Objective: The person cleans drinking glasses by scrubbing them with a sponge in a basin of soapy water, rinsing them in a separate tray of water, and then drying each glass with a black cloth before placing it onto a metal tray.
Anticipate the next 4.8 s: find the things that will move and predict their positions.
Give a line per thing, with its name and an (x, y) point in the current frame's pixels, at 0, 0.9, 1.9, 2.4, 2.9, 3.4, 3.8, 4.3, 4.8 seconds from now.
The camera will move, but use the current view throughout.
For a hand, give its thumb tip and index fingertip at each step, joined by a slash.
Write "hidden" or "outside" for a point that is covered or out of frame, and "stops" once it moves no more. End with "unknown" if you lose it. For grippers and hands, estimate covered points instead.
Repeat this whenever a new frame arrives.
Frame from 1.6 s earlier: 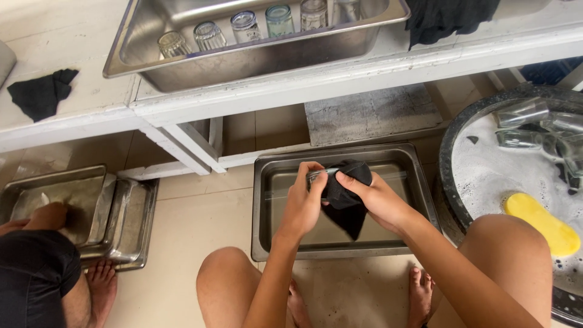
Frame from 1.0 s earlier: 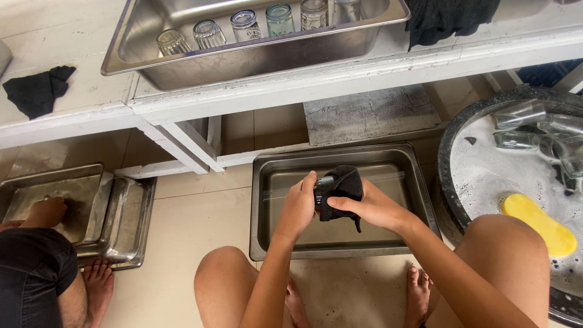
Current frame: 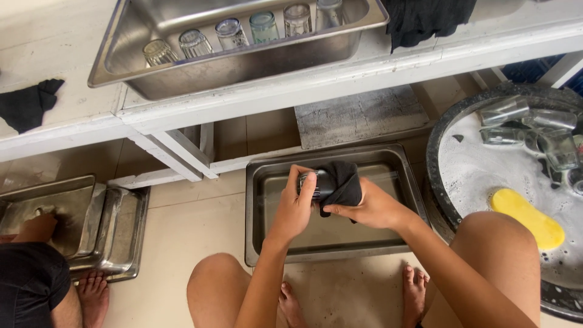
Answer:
clear ribbed drinking glass: (319, 184) (317, 185) (319, 195) (318, 188) (323, 198) (327, 180) (324, 193) (327, 184) (322, 178)
black drying cloth: (342, 185) (340, 190) (336, 190) (337, 187) (341, 198) (351, 179) (342, 193) (345, 179) (343, 174)
left hand: (313, 176)/(317, 178) (318, 175)/(316, 185) (309, 181)/(324, 197) (304, 172)/(316, 189) (313, 178)/(310, 181) (321, 171)/(326, 183) (315, 175)/(324, 193) (318, 168)/(325, 183) (314, 165)/(324, 175)
right hand: (328, 214)/(322, 201) (322, 174)/(322, 197) (318, 204)/(335, 211) (319, 201)/(315, 195) (329, 223)/(317, 210) (329, 177)/(332, 171) (324, 200)/(325, 180) (331, 192)/(327, 178) (324, 182)/(320, 179)

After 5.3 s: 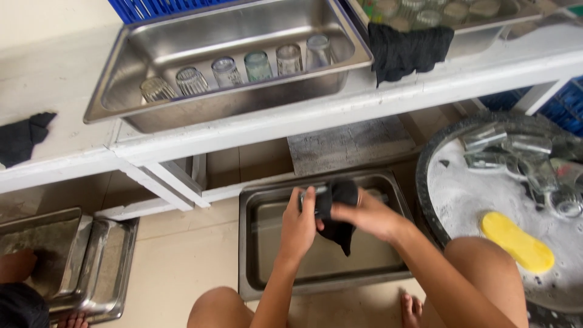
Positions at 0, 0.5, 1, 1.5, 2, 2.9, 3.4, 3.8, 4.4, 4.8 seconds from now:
clear ribbed drinking glass: (319, 200) (314, 201) (313, 212) (316, 210) (311, 214) (313, 215) (323, 206) (325, 211) (320, 213) (321, 221)
left hand: (311, 188)/(303, 193) (309, 196)/(311, 195) (304, 198)/(310, 210) (306, 194)/(297, 195) (299, 203)/(297, 203) (305, 199)/(296, 204) (329, 208)/(327, 203) (320, 199)/(327, 221) (321, 201)/(322, 210) (316, 205)/(308, 208)
right hand: (320, 210)/(321, 192) (323, 208)/(317, 198) (314, 230)/(312, 222) (318, 229)/(313, 214) (316, 244)/(316, 229) (328, 237)/(330, 236) (332, 225)/(324, 211) (325, 231)/(319, 223) (326, 222)/(321, 214) (324, 243)/(330, 211)

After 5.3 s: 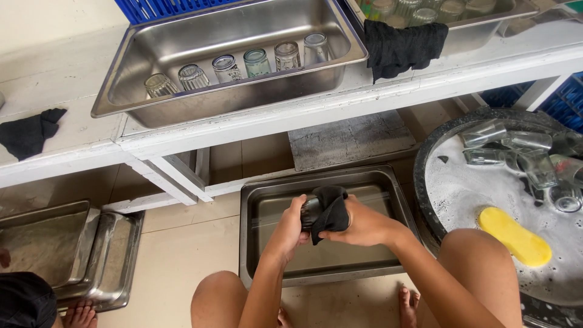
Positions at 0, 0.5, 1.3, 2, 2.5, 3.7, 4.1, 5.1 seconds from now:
left hand: (305, 198)/(315, 217) (304, 194)/(314, 211) (321, 198)/(323, 196) (297, 190)/(308, 197) (303, 187)/(308, 188) (312, 192)/(313, 194) (306, 198)/(309, 218) (308, 189)/(315, 202)
right hand: (322, 237)/(315, 220) (325, 231)/(318, 216) (327, 203)/(319, 191) (327, 234)/(317, 222) (316, 217)/(310, 212) (323, 186)/(317, 192) (318, 238)/(314, 227) (316, 199)/(312, 196)

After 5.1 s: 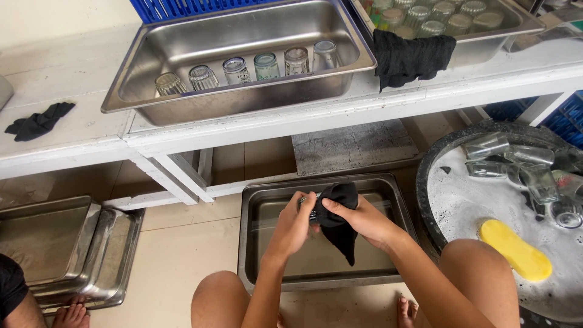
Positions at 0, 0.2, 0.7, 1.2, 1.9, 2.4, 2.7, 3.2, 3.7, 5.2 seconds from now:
clear ribbed drinking glass: (314, 209) (313, 207) (317, 204) (316, 209) (318, 200) (320, 215) (316, 197) (311, 213) (312, 210) (305, 214)
black drying cloth: (339, 217) (333, 211) (339, 203) (335, 208) (340, 203) (338, 201) (333, 200) (330, 209) (330, 206) (323, 213)
left hand: (315, 191)/(320, 204) (306, 189)/(299, 196) (311, 191)/(317, 190) (310, 190)/(304, 201) (317, 190)/(316, 199) (321, 193)/(316, 191) (307, 179)/(300, 184) (307, 195)/(312, 210) (309, 194)/(306, 208) (298, 198)/(305, 207)
right hand: (323, 201)/(318, 199) (320, 223)/(315, 215) (328, 200)/(321, 209) (321, 230)/(325, 231) (325, 209)/(318, 210) (322, 191)/(324, 195) (317, 214)/(314, 199) (320, 230)/(321, 228) (317, 227)/(327, 232) (312, 233)/(328, 239)

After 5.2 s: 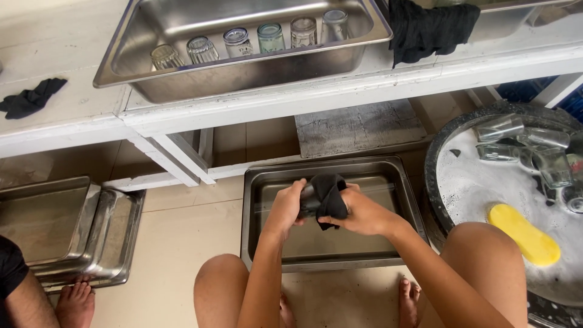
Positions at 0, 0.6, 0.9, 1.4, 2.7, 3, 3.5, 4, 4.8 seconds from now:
clear ribbed drinking glass: (310, 199) (313, 190) (312, 193) (316, 197) (318, 196) (317, 194) (295, 174) (272, 176) (302, 157)
black drying cloth: (330, 198) (333, 195) (332, 188) (338, 194) (338, 196) (338, 197) (361, 178) (345, 164) (351, 133)
left hand: (303, 181)/(309, 191) (305, 175)/(312, 183) (302, 178)/(311, 190) (308, 181)/(310, 188) (311, 176)/(313, 199) (319, 182)/(317, 186) (270, 171)/(280, 177) (252, 178)/(273, 181) (278, 162)/(302, 161)
right hand: (318, 218)/(334, 224) (316, 202)/(319, 210) (325, 210)/(336, 216) (325, 218)/(326, 217) (324, 214)/(323, 209) (317, 182)/(320, 184) (363, 157)/(359, 153) (340, 154)/(345, 149) (290, 180)/(301, 169)

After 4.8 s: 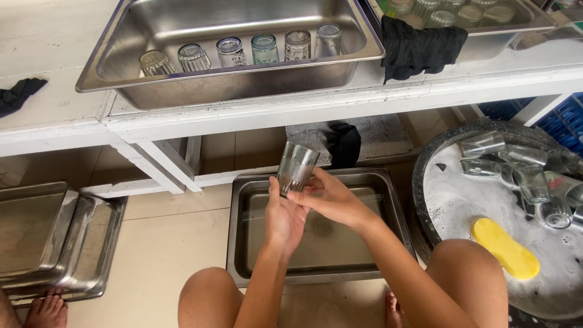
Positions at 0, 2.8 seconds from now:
clear ribbed drinking glass: (297, 169) (325, 30)
left hand: (272, 173)/(296, 173) (321, 178)/(325, 184)
right hand: (285, 194)/(296, 181) (314, 28)/(336, 13)

